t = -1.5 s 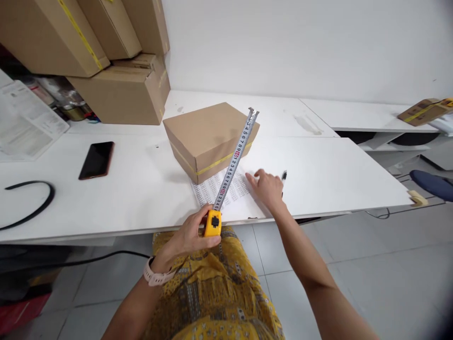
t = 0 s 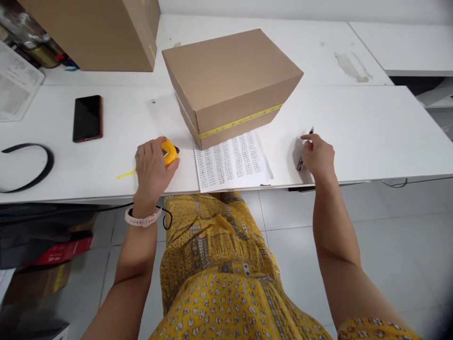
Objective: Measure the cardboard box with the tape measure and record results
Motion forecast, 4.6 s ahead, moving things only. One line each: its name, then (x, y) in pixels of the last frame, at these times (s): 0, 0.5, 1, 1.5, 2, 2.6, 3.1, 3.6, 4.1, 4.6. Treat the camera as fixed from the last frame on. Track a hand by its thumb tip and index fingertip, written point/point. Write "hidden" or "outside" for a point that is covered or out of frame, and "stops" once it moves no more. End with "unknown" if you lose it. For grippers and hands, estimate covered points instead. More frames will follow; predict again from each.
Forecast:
black and white pen: (305, 149) (320, 168) (269, 146) (270, 150) stops
left hand: (179, 160)/(169, 142) (233, 191)/(229, 162) (235, 190)/(236, 168) (235, 190)/(235, 170) (236, 189)/(234, 170) (235, 190)/(232, 170) (236, 189)/(233, 170) (235, 189)/(233, 170) (236, 190)/(237, 168) (236, 189)/(237, 169)
right hand: (305, 144)/(301, 140) (306, 156)/(292, 161) (259, 141)/(249, 148) (239, 155)/(245, 162) (239, 158)/(248, 165) stops

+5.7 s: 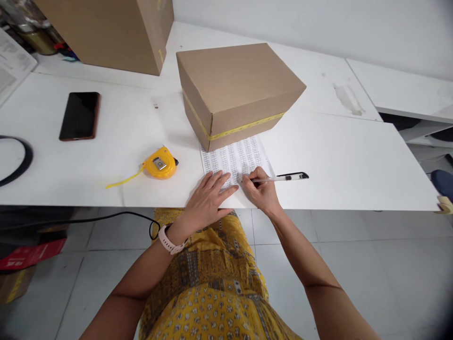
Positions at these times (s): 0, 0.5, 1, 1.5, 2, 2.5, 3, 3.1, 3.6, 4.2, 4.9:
cardboard box with yellow tape stripe: (237, 94) (237, 94) (237, 94) (237, 94) (237, 94) (237, 94) (237, 94) (237, 94) (237, 94) (237, 94) (246, 100)
yellow tape measure: (161, 163) (161, 163) (161, 163) (161, 163) (161, 163) (161, 163) (162, 166) (161, 165) (228, 174) (159, 68) (150, 97)
black and white pen: (275, 178) (275, 177) (276, 178) (277, 177) (278, 178) (297, 177) (284, 177) stops
left hand: (233, 208)/(236, 187) (232, 208)/(237, 187) (232, 209)/(237, 187) (232, 209)/(237, 187) (233, 208)/(237, 187) (218, 216)/(221, 202) (172, 180)/(148, 155) (173, 178)/(151, 156) (216, 180)/(234, 166) (146, 9)/(170, 50) (135, 60)/(154, 72)
right hand: (243, 177)/(251, 185) (244, 177)/(252, 184) (245, 177)/(253, 184) (246, 176)/(254, 184) (247, 175)/(255, 183) (298, 164)/(290, 154) (299, 163)/(293, 154) (299, 164)/(293, 155) (316, 165)/(285, 162) (363, 25)/(349, 56) (282, 79)/(286, 92)

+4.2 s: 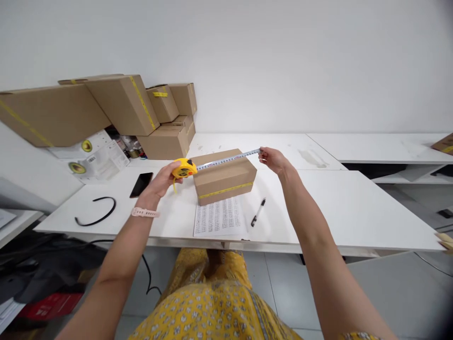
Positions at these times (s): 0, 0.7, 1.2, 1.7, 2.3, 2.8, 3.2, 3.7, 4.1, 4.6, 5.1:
cardboard box with yellow tape stripe: (224, 176) (217, 175) (212, 174) (201, 171) (201, 171) (201, 171) (201, 171) (201, 171) (209, 166) (213, 167) (214, 167)
yellow tape measure: (184, 169) (180, 175) (177, 172) (177, 169) (179, 167) (230, 197) (234, 198) (186, 201) (176, 177) (203, 205) (220, 222)
left hand: (182, 162)/(188, 165) (177, 167)/(183, 167) (175, 164)/(182, 165) (175, 162)/(182, 163) (179, 166)/(186, 163) (230, 188)/(228, 189) (232, 186)/(230, 189) (195, 203)/(186, 191) (181, 177)/(177, 167) (206, 207)/(205, 192) (225, 227)/(221, 211)
right hand: (257, 147)/(261, 154) (243, 161)/(248, 165) (243, 163)/(249, 167) (243, 163)/(249, 168) (246, 154)/(250, 158) (221, 150)/(221, 153) (219, 153)/(220, 157) (258, 152)/(252, 157) (241, 156)/(248, 155) (240, 151)/(235, 150) (240, 155)/(227, 150)

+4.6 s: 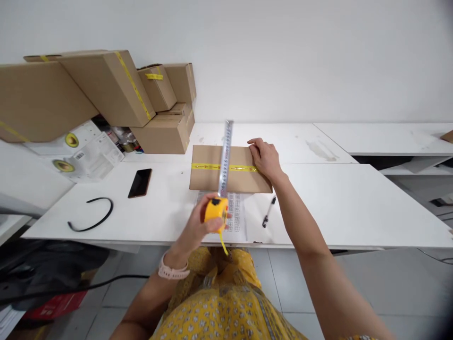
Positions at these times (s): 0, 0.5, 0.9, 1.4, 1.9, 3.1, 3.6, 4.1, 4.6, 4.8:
cardboard box with yellow tape stripe: (231, 169) (230, 168) (230, 169) (230, 170) (228, 191) (229, 195) (223, 167) (218, 168) stops
yellow tape measure: (216, 212) (234, 227) (237, 228) (238, 229) (177, 218) (188, 216) (173, 171) (165, 160) (209, 159) (208, 162)
black and white pen: (269, 212) (269, 212) (269, 212) (269, 212) (269, 212) (269, 212) (269, 212) (269, 212) (269, 212) (262, 219)
left hand: (222, 217)/(217, 196) (243, 236)/(235, 215) (246, 240)/(237, 216) (246, 242)/(237, 218) (188, 225)/(173, 202) (198, 236)/(166, 193) (175, 176)/(165, 159) (181, 163)/(155, 152) (210, 169)/(212, 153) (212, 172)/(214, 155)
right hand: (254, 145)/(247, 144) (254, 150)/(237, 144) (254, 151)/(237, 145) (252, 150)/(237, 145) (257, 178)/(249, 170) (287, 221)/(278, 206) (270, 171)/(253, 164) (264, 180)/(259, 176) (268, 202)/(278, 199) (275, 205)/(275, 198)

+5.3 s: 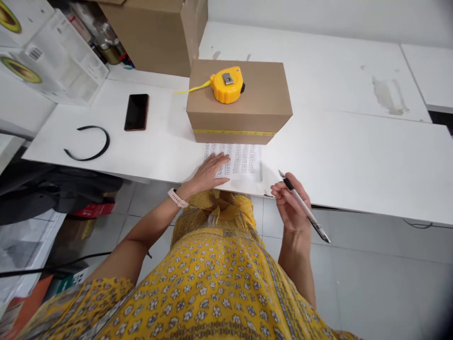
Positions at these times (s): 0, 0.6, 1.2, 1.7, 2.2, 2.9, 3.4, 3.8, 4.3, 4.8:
black and white pen: (304, 207) (258, 170) (254, 171) (255, 170) (257, 170) stops
right hand: (282, 191)/(284, 176) (244, 171)/(249, 178) (242, 174)/(247, 181) (241, 174)/(246, 182) (243, 174)/(248, 181) stops

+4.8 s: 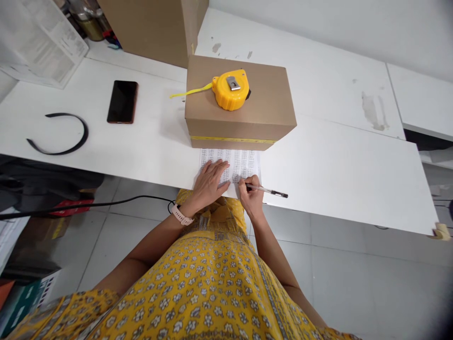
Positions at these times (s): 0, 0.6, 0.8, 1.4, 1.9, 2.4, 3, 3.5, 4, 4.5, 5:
black and white pen: (263, 189) (262, 189) (262, 189) (264, 188) (266, 189) (264, 189) (265, 188) (265, 188) (265, 188) (284, 181) (274, 179)
left hand: (228, 181)/(231, 166) (228, 181)/(231, 165) (228, 181)/(231, 166) (228, 181)/(231, 166) (228, 181)/(231, 166) (228, 181)/(231, 166) (228, 182)/(231, 166) (228, 181)/(231, 166) (228, 182)/(232, 166) (229, 178)/(232, 165) (234, 108)/(226, 69)
right hand: (241, 180)/(244, 187) (241, 179)/(244, 187) (241, 180)/(244, 187) (241, 180)/(245, 187) (244, 179)/(246, 187) (241, 179)/(245, 187) (242, 179)/(246, 187) (242, 179)/(246, 187) (243, 179)/(247, 187) (288, 173)/(281, 163) (294, 172)/(294, 160)

